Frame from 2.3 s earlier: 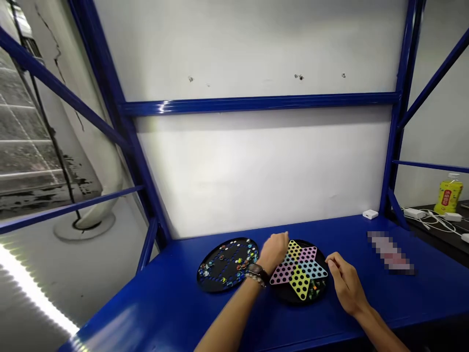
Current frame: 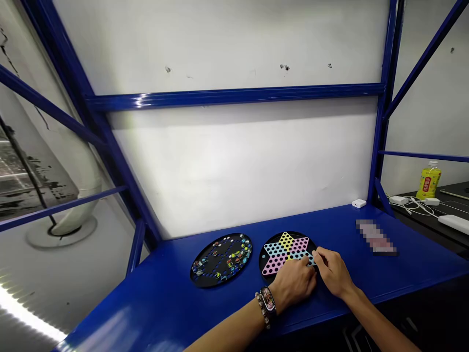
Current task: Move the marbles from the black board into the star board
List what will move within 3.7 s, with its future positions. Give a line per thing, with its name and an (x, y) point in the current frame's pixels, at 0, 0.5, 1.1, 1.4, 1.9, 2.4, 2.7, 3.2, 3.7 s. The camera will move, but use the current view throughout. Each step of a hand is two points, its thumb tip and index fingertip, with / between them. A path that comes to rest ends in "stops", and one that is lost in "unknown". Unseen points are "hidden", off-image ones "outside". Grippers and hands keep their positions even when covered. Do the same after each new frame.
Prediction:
left hand: (315, 275)/(308, 281) (306, 257)/(297, 274) (235, 244)/(232, 255) (252, 242)/(252, 248) (298, 279)/(301, 278) (292, 280)/(301, 280) (301, 274)/(299, 275) (305, 274)/(300, 277) (306, 275)/(306, 274)
right hand: (313, 251)/(324, 268) (312, 251)/(324, 268) (311, 253)/(324, 269) (311, 252)/(324, 269) (312, 266)/(315, 271) (315, 272)/(315, 273) (313, 270)/(315, 274) (314, 271)/(316, 274) (315, 260)/(327, 273)

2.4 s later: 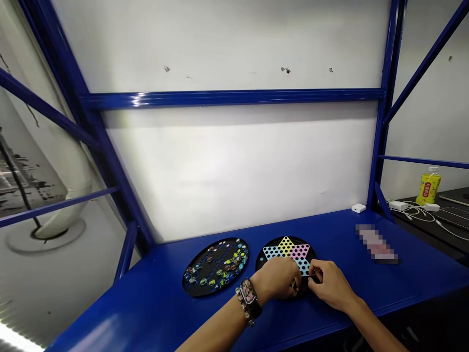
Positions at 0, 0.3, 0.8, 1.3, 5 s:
left hand: (291, 289)/(299, 289) (300, 283)/(298, 283) (304, 282)/(299, 285) (305, 284)/(305, 283) (299, 277)/(296, 282)
right hand: (314, 281)/(315, 281) (312, 279)/(315, 283) (313, 279)/(315, 283) (314, 268)/(327, 282) (312, 264)/(321, 284)

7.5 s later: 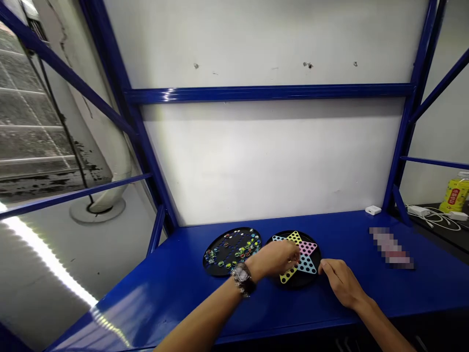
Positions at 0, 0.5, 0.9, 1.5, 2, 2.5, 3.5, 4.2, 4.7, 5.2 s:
bunch of blue marbles: hidden hidden hidden hidden hidden hidden hidden (249, 258) (260, 255) (294, 275)
left hand: (293, 262)/(294, 265) (240, 249)/(243, 245) (270, 267)/(274, 257) (271, 268)/(275, 259) (233, 252)/(238, 244) (228, 253)/(235, 251) (251, 259)/(255, 256) (251, 258)/(254, 254) (265, 257)/(267, 253) (297, 281)/(300, 272)
right hand: (321, 258)/(322, 279) (320, 258)/(326, 277) (317, 269)/(326, 278) stops

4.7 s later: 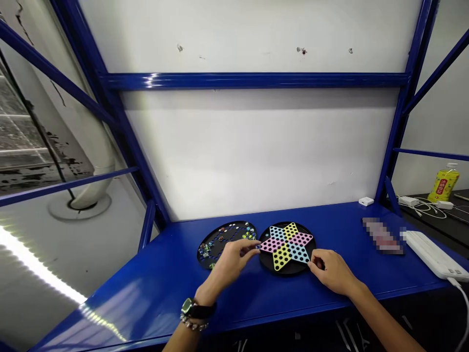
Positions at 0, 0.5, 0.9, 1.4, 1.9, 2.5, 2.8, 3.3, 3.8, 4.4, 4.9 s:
bunch of blue marbles: (255, 247) (288, 265) (295, 269) stops
left hand: (259, 249)/(262, 245) (291, 271)/(295, 263) (242, 240)/(249, 236) (218, 270)/(230, 254) (247, 237)/(254, 230) (256, 225)/(257, 227) (288, 262)/(289, 260) (220, 232)/(224, 232) (200, 254)/(204, 248) (211, 252)/(210, 253) (225, 244)/(228, 241)

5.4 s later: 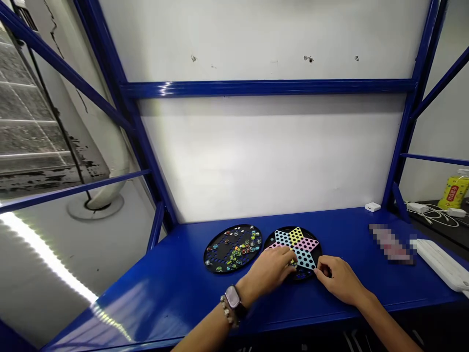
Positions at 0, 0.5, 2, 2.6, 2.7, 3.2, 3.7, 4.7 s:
bunch of green marbles: hidden hidden hidden hidden hidden (268, 229) (270, 241) (270, 241)
left hand: (295, 268)/(295, 265) (273, 259)/(276, 255) (245, 246)/(248, 246) (249, 236)/(253, 238) (256, 232)/(260, 232) (265, 228)/(268, 229) (252, 236)/(256, 232) (258, 239)/(260, 238)

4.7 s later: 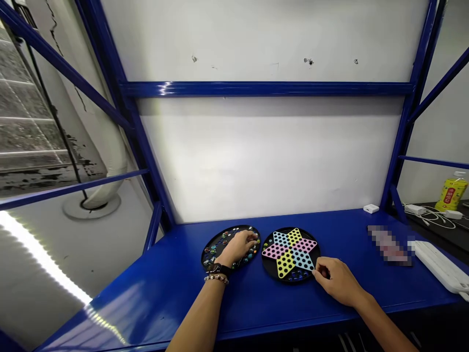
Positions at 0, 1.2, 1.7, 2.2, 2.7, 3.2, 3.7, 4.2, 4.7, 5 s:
left hand: (256, 241)/(258, 240) (250, 226)/(252, 226) (254, 234)/(256, 233) (234, 236)/(236, 237) (228, 255)/(229, 252) (239, 250)/(239, 250) (270, 234)/(270, 237) (247, 250)/(247, 249) (250, 244)/(251, 244) (260, 245)/(261, 248)

